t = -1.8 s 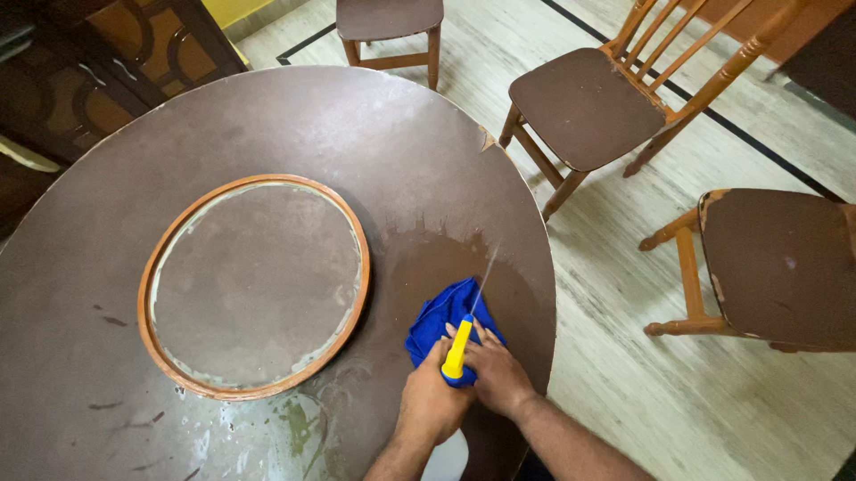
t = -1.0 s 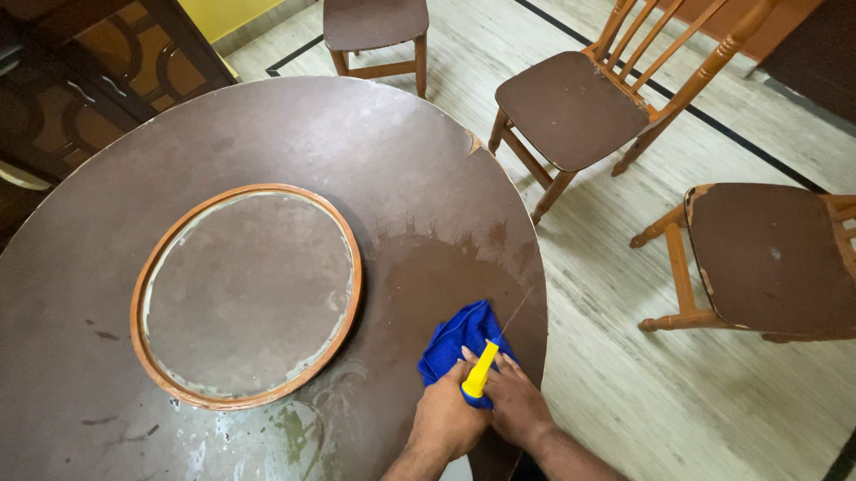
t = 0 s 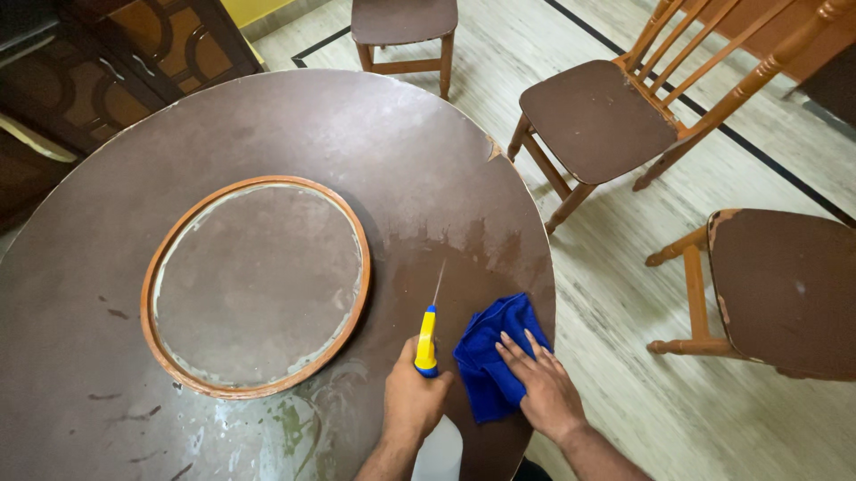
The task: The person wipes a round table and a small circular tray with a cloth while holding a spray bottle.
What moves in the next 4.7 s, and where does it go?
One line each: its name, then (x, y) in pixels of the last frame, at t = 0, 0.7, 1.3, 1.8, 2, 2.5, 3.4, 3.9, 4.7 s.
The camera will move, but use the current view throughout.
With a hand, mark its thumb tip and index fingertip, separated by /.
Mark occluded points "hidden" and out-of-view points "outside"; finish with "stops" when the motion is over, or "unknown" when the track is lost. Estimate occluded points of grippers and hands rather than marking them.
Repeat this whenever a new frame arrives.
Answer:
white spray bottle with yellow and blue nozzle: (429, 398) (404, 391) (384, 387) (363, 374) (342, 356) (343, 348) stops
blue cloth: (500, 354) (495, 335) (486, 317) (465, 299) (455, 300) (445, 327) (497, 305) (478, 282) (440, 290)
left hand: (448, 375)/(428, 342) (415, 362)/(393, 333) (390, 363)/(366, 337) (374, 344)/(343, 317) (357, 327)/(318, 313) (357, 324)/(318, 303) (362, 329)/(322, 300) (363, 329)/(324, 300) (367, 324)/(328, 299)
right hand: (535, 386)/(497, 341) (525, 361)/(488, 322) (517, 340)/(479, 306) (499, 318)/(458, 290) (489, 321)/(445, 291) (479, 352)/(436, 323) (529, 327)/(491, 295) (500, 290)/(469, 273) (476, 304)/(431, 288)

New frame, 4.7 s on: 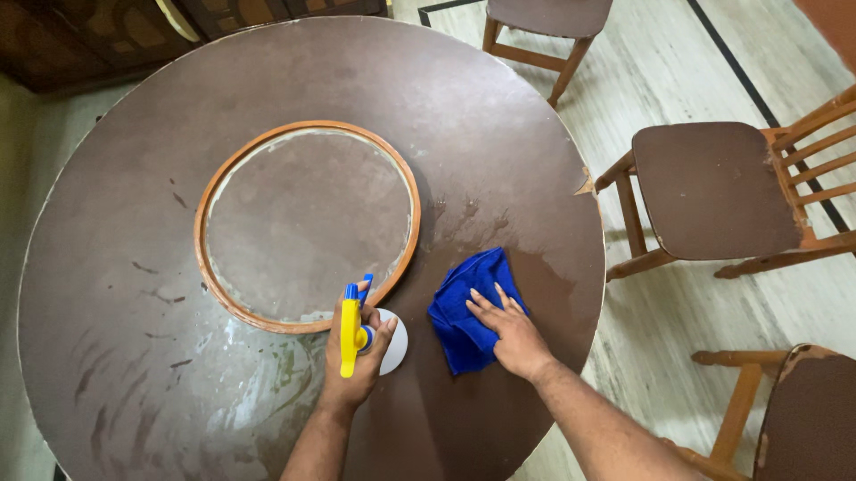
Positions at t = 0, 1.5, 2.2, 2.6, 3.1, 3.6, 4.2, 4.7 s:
blue cloth: (475, 309) (490, 364) (530, 337) (530, 319) (499, 283) (448, 295) (470, 325) (490, 285)
right hand: (505, 339)/(467, 304) (518, 408)/(490, 354) (555, 370)/(531, 324) (557, 352)/(527, 307) (525, 309)/(494, 273) (479, 325)/(440, 289) (495, 348)/(466, 316) (504, 301)/(488, 272)

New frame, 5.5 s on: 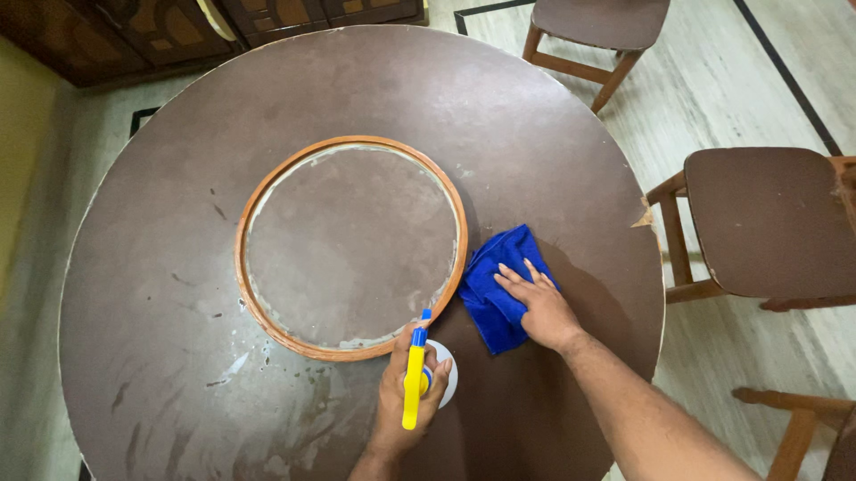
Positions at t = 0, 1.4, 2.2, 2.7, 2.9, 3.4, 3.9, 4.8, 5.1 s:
white spray bottle with yellow and blue nozzle: (425, 378) (426, 385) (475, 406) (535, 447) (536, 451) (556, 470) (545, 452) (513, 427) (501, 418)
blue cloth: (503, 287) (519, 388) (575, 364) (541, 345) (537, 358) (550, 375) (580, 413) (602, 384) (596, 364)
left hand: (448, 364)/(423, 323) (447, 373)/(423, 328) (505, 396)/(477, 348) (570, 439)/(554, 379) (572, 442)/(561, 396) (588, 467)/(579, 420) (573, 433)/(560, 385) (536, 395)/(510, 347) (521, 386)/(497, 349)
right hand: (534, 311)/(496, 277) (553, 428)/(516, 381) (613, 398)/(574, 351) (572, 398)/(535, 351) (546, 413)/(532, 366) (565, 435)/(549, 389) (610, 469)/(565, 405) (639, 426)/(600, 364) (631, 399)/(595, 349)

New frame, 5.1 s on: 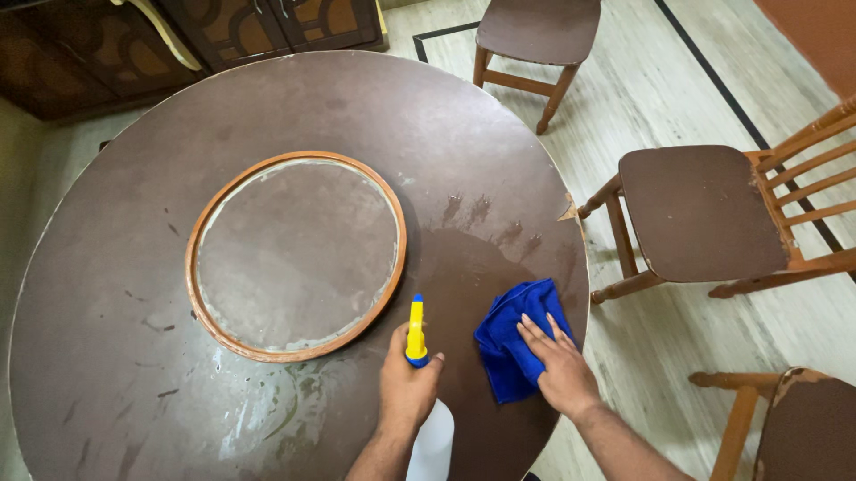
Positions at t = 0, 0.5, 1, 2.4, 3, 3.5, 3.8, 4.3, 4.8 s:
white spray bottle with yellow and blue nozzle: (423, 387) (410, 385) (381, 344) (376, 335) (383, 332) (384, 331) (383, 332) stops
blue cloth: (520, 338) (507, 319) (481, 306) (531, 316) (507, 287) (478, 300) (477, 318) (501, 338) (535, 305)
left hand: (440, 356)/(419, 325) (426, 356)/(405, 326) (402, 321)/(364, 291) (400, 317)/(359, 288) (405, 315)/(366, 285) (407, 313)/(367, 284) (405, 313)/(366, 284) (400, 319)/(362, 289) (399, 320)/(360, 285)
right hand: (553, 367)/(519, 324) (534, 343)/(503, 303) (508, 337)/(475, 295) (556, 333)/(526, 304) (540, 303)/(498, 277) (511, 320)/(469, 295) (503, 341)/(469, 311) (535, 365)/(501, 328) (565, 336)/(534, 292)

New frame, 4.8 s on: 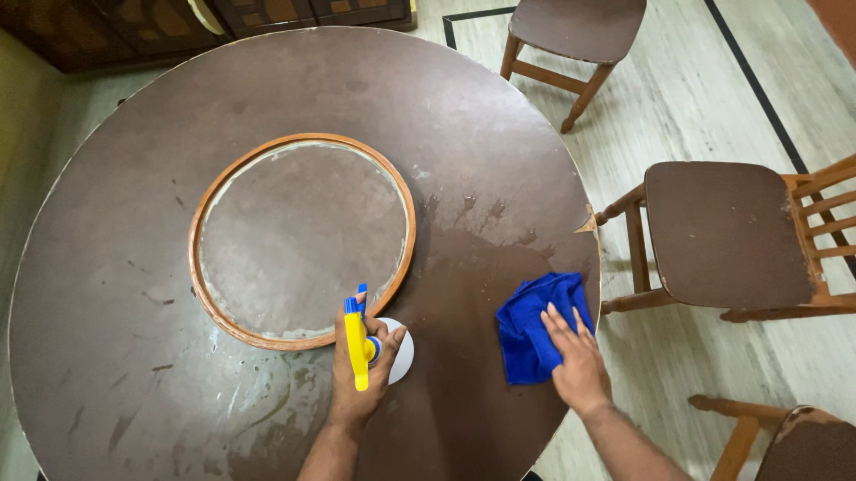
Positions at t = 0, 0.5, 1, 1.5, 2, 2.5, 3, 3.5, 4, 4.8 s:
white spray bottle with yellow and blue nozzle: (374, 347) (376, 345) (375, 346) (373, 349) (370, 357) (367, 353) (381, 344) (384, 338) (385, 333) (391, 329)
blue cloth: (542, 326) (527, 289) (472, 288) (462, 327) (508, 357) (548, 324) (554, 291) (524, 268) (487, 295) (544, 293)
left hand: (398, 334)/(362, 293) (400, 331)/(364, 296) (401, 332)/(361, 294) (398, 335)/(361, 298) (397, 344)/(362, 301) (393, 341)/(361, 300) (405, 329)/(372, 293) (405, 323)/(369, 288) (406, 318)/(368, 284) (412, 313)/(378, 281)
right hand: (570, 362)/(542, 312) (553, 309)/(523, 276) (503, 313)/(464, 278) (496, 364)/(456, 322) (536, 392)/(507, 342) (573, 357)/(549, 310) (581, 318)/(551, 277) (550, 287)/(517, 256) (522, 322)/(478, 291) (576, 313)/(541, 279)

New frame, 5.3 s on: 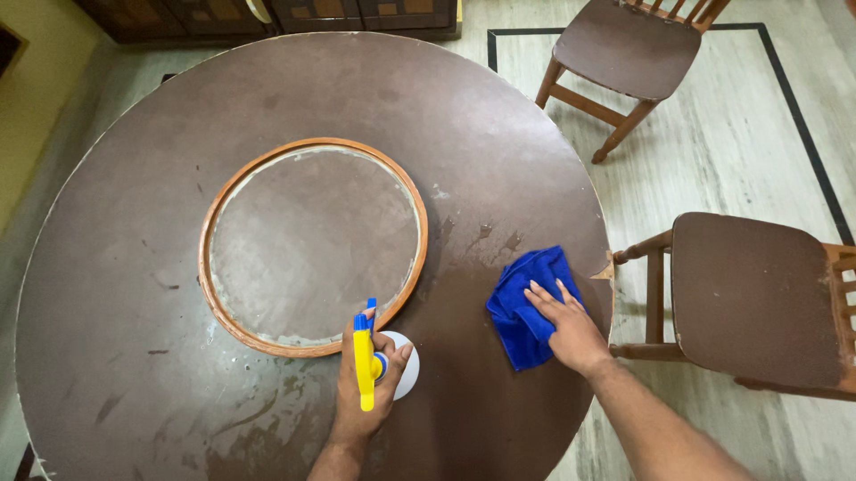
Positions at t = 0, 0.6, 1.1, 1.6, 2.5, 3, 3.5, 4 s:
white spray bottle with yellow and blue nozzle: (381, 363) (382, 359) (381, 361) (394, 373) (494, 432) (508, 412) (519, 398) (520, 385)
blue cloth: (532, 306) (486, 281) (443, 302) (463, 345) (520, 349) (532, 343) (538, 332) (533, 317)
left hand: (405, 351)/(371, 311) (406, 346)/(369, 308) (407, 348)/(370, 308) (422, 360)/(385, 311) (519, 436)/(516, 383) (531, 406)/(521, 360) (541, 388)/(525, 339) (539, 373)/(515, 329)
right hand: (560, 330)/(525, 291) (503, 298)/(473, 267) (474, 326)/(430, 296) (499, 385)/(459, 337) (549, 401)/(519, 342) (562, 384)/(533, 337) (571, 374)/(534, 321) (569, 347)/(528, 309)

